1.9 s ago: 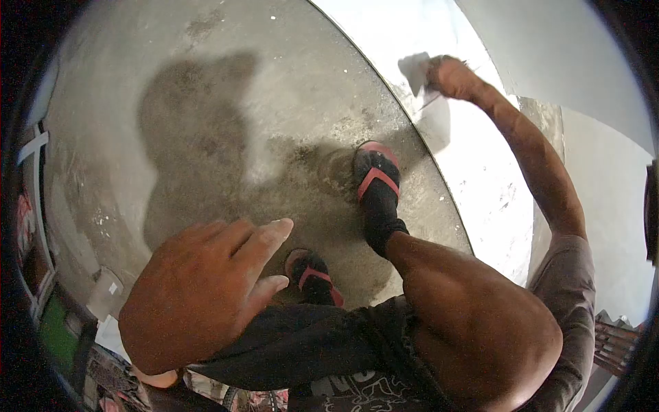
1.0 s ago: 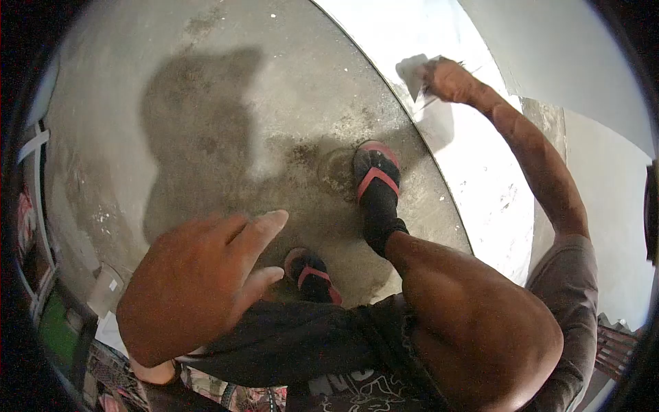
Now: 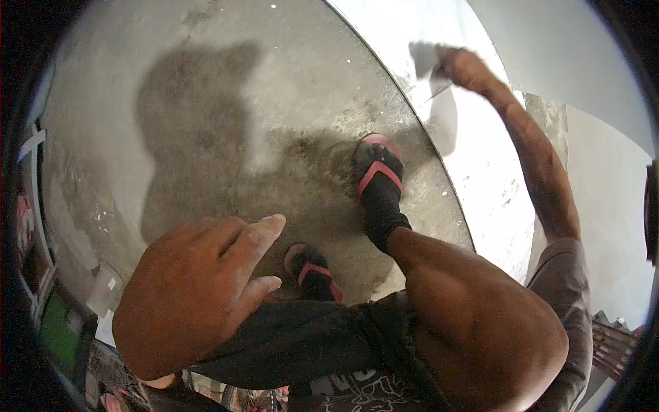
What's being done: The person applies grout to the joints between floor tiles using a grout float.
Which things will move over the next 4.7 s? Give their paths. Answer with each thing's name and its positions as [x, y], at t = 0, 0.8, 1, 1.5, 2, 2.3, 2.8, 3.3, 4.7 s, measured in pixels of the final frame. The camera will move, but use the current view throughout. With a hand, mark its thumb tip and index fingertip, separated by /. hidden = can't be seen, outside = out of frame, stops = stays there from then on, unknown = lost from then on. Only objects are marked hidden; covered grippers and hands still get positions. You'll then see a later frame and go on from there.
flat dark grout scraper: [439, 74] [448, 70] [451, 52] [444, 62] [429, 34] [414, 52] [401, 45] [383, 52] [429, 60]
left hand: [269, 290]/[273, 221] [265, 294]/[267, 229] [261, 298]/[263, 234] [257, 307]/[252, 244] [258, 311]/[254, 248] [260, 312]/[255, 249] [267, 314]/[265, 252] [268, 317]/[263, 254] [260, 325]/[258, 256]
right hand: [436, 68]/[442, 66] [438, 62]/[442, 56] [449, 54]/[449, 43] [439, 63]/[440, 50] [425, 32]/[430, 23] [412, 48]/[417, 36] [404, 33]/[407, 22] [374, 28]/[375, 20] [425, 56]/[430, 48]

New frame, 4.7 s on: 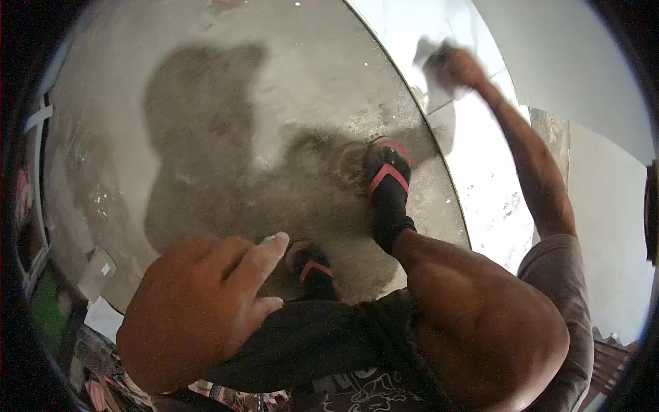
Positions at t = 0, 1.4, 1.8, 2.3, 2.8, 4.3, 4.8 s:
flat dark grout scraper: [442, 70] [441, 84] [433, 94] [427, 96] [427, 94] [425, 70] [403, 36]
left hand: [270, 313]/[276, 239] [264, 293]/[273, 220] [267, 294]/[281, 219] [270, 297]/[283, 222] [278, 298]/[284, 227] [280, 298]/[281, 230] [274, 305]/[276, 234]
right hand: [439, 66]/[443, 58] [433, 76]/[434, 68] [432, 90]/[434, 80] [431, 96]/[427, 84] [431, 88]/[429, 79] [426, 79]/[426, 76] [407, 22]/[409, 14]

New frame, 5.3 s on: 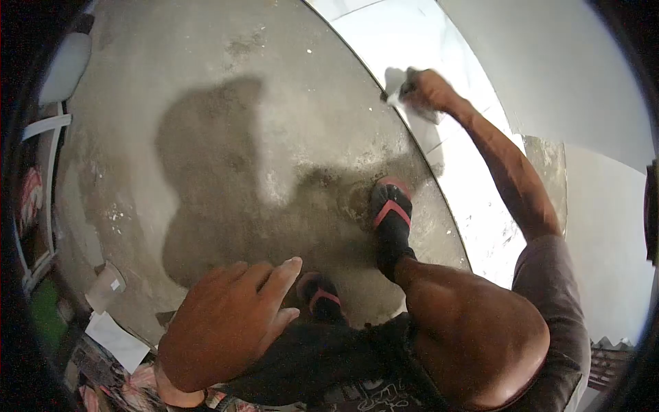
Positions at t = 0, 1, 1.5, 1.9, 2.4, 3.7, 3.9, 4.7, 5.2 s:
flat dark grout scraper: [408, 97] [406, 86] [400, 73] [395, 63] [391, 54] [487, 182] [501, 199] [538, 151] [540, 135]
left hand: [294, 321]/[293, 264] [298, 320]/[294, 266] [289, 332]/[285, 278] [287, 330]/[282, 272] [292, 326]/[285, 269] [381, 282]/[388, 234] [403, 297]/[410, 257] [390, 269]/[391, 226] [372, 269]/[375, 222]
right hand: [408, 87]/[411, 79] [394, 74]/[405, 66] [385, 58]/[395, 50] [380, 42]/[392, 43] [369, 42]/[384, 36] [500, 180]/[499, 173] [505, 190]/[506, 186] [541, 156]/[540, 151] [544, 142]/[545, 139]

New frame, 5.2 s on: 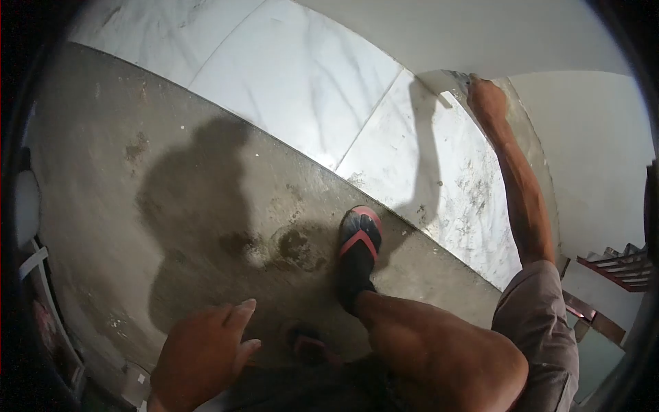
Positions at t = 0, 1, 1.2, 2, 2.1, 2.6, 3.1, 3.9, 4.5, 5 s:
flat dark grout scraper: [464, 83] [441, 80] [457, 76] [451, 89] [445, 94] [461, 85] [427, 73] [406, 59] [398, 57] [366, 21]
left hand: [260, 350]/[250, 305] [223, 250]/[218, 230] [261, 296]/[263, 283] [253, 269]/[253, 256] [255, 273]/[254, 260] [265, 289]/[264, 277] [267, 290]/[265, 276] [262, 296]/[260, 280] [256, 300]/[254, 284] [257, 297]/[256, 281]
right hand: [473, 89]/[473, 85] [449, 81]/[449, 77] [464, 82]/[463, 76] [453, 97]/[452, 90] [454, 101]/[451, 92] [465, 87]/[467, 84] [434, 73]/[432, 64] [414, 63]/[410, 52] [406, 60]/[405, 51] [369, 29]/[369, 21]

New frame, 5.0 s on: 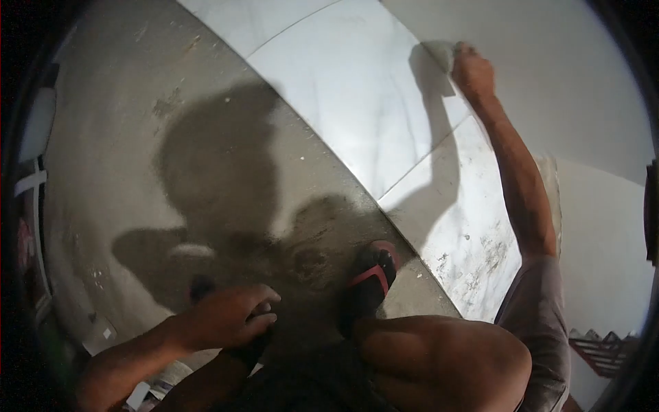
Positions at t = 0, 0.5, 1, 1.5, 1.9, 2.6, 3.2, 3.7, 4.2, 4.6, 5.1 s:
flat dark grout scraper: [453, 56] [430, 50] [487, 77] [520, 141] [527, 171] [505, 157] [508, 158] [508, 161] [495, 155] [519, 154] [505, 146]
left hand: [273, 321]/[273, 301] [255, 323]/[255, 303] [266, 322]/[265, 301] [272, 323]/[272, 304] [274, 325]/[273, 305] [288, 325]/[286, 306] [292, 329]/[288, 309] [296, 333]/[294, 313] [304, 344]/[300, 323] [304, 350]/[302, 328] [303, 353]/[299, 331]
right hand: [454, 65]/[457, 57] [443, 53]/[447, 45] [495, 85]/[494, 79] [524, 147]/[524, 140] [527, 168]/[528, 165] [502, 161]/[504, 151] [508, 161]/[510, 156] [508, 166]/[507, 151] [500, 169]/[502, 151] [518, 163]/[520, 151] [500, 158]/[504, 139]

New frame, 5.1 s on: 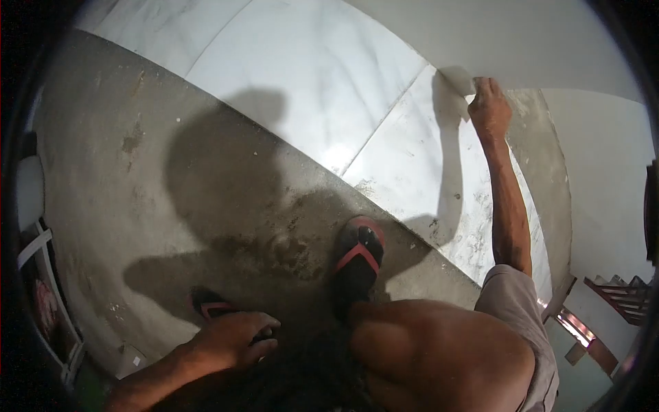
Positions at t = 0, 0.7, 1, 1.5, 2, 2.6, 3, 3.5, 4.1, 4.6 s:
flat dark grout scraper: [475, 89] [461, 84] [508, 80] [465, 94] [459, 91] [437, 96] [440, 80] [423, 80] [414, 77] hidden
right hand: [473, 103]/[471, 81] [463, 93]/[461, 76] [506, 82]/[505, 74] [474, 108]/[472, 87] [463, 100]/[461, 85] [434, 103]/[437, 89] [436, 95]/[437, 80] [414, 98]/[415, 87] [404, 91]/[414, 83] [381, 65]/[386, 69]

